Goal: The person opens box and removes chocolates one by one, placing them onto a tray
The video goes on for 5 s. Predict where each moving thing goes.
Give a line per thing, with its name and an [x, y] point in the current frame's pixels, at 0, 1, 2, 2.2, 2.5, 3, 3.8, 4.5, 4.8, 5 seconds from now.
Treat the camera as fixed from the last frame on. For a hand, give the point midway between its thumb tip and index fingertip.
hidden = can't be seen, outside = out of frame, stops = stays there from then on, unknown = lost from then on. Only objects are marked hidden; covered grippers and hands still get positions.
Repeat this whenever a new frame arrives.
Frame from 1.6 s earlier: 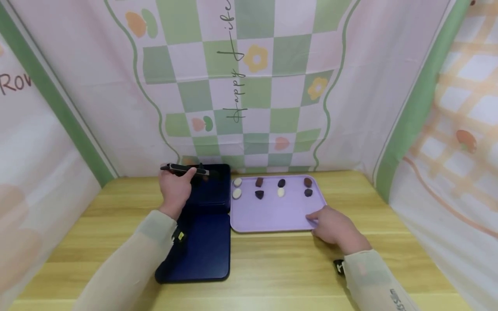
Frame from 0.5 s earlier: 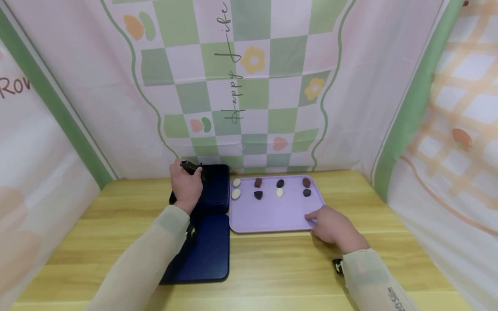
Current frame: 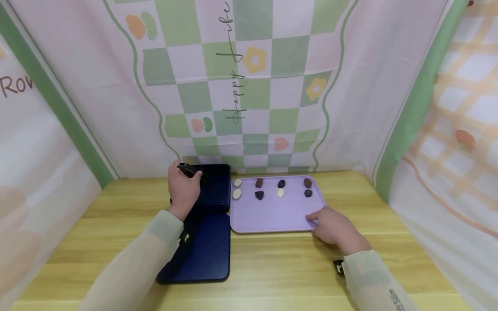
black and steel tongs: [191, 171] [192, 175] [179, 171] [192, 172] [211, 181] [225, 195] [226, 197] [176, 167] stops
left hand: [205, 168] [204, 171] [181, 164] [194, 166] [217, 175] [236, 190] [236, 192] [181, 160] [181, 162] [184, 163]

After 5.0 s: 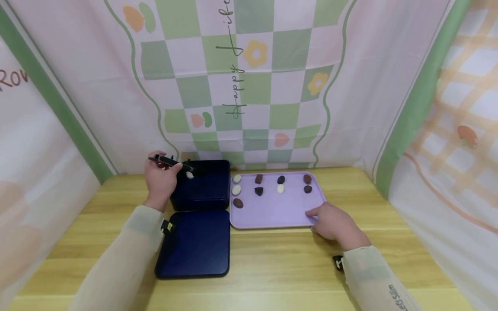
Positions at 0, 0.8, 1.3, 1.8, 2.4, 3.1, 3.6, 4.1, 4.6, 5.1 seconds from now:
black and steel tongs: [173, 163] [177, 166] [181, 168] [178, 171] [173, 173] [192, 168] [220, 177] [234, 187] [236, 189] [239, 189]
white oval chocolate: [190, 175] [191, 179] [196, 182] [199, 183] [203, 185] hidden hidden hidden hidden hidden
left hand: [184, 160] [187, 162] [192, 164] [186, 166] [177, 166] [192, 161] [222, 171] [241, 181] [242, 182] [245, 182]

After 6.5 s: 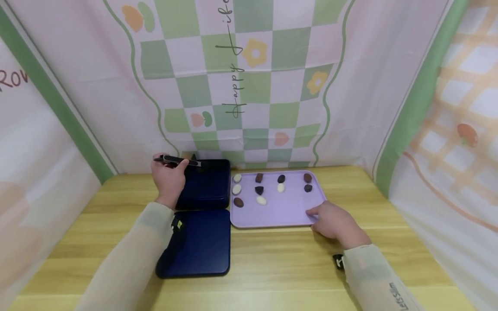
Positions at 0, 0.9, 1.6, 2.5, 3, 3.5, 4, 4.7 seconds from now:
black and steel tongs: [187, 162] [186, 165] [182, 167] [195, 163] [229, 173] [252, 184] [260, 186] [234, 175]
left hand: [189, 159] [194, 162] [189, 164] [195, 157] [228, 166] [255, 177] [261, 181] [230, 170]

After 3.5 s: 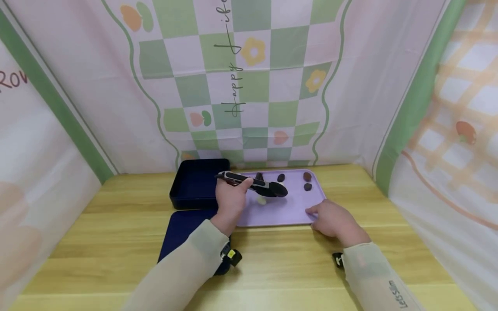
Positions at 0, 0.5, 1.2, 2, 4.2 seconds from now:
black and steel tongs: [251, 183] [259, 185] [233, 173] [123, 187] hidden
left hand: [254, 176] [261, 180] [229, 169] [130, 183] unknown

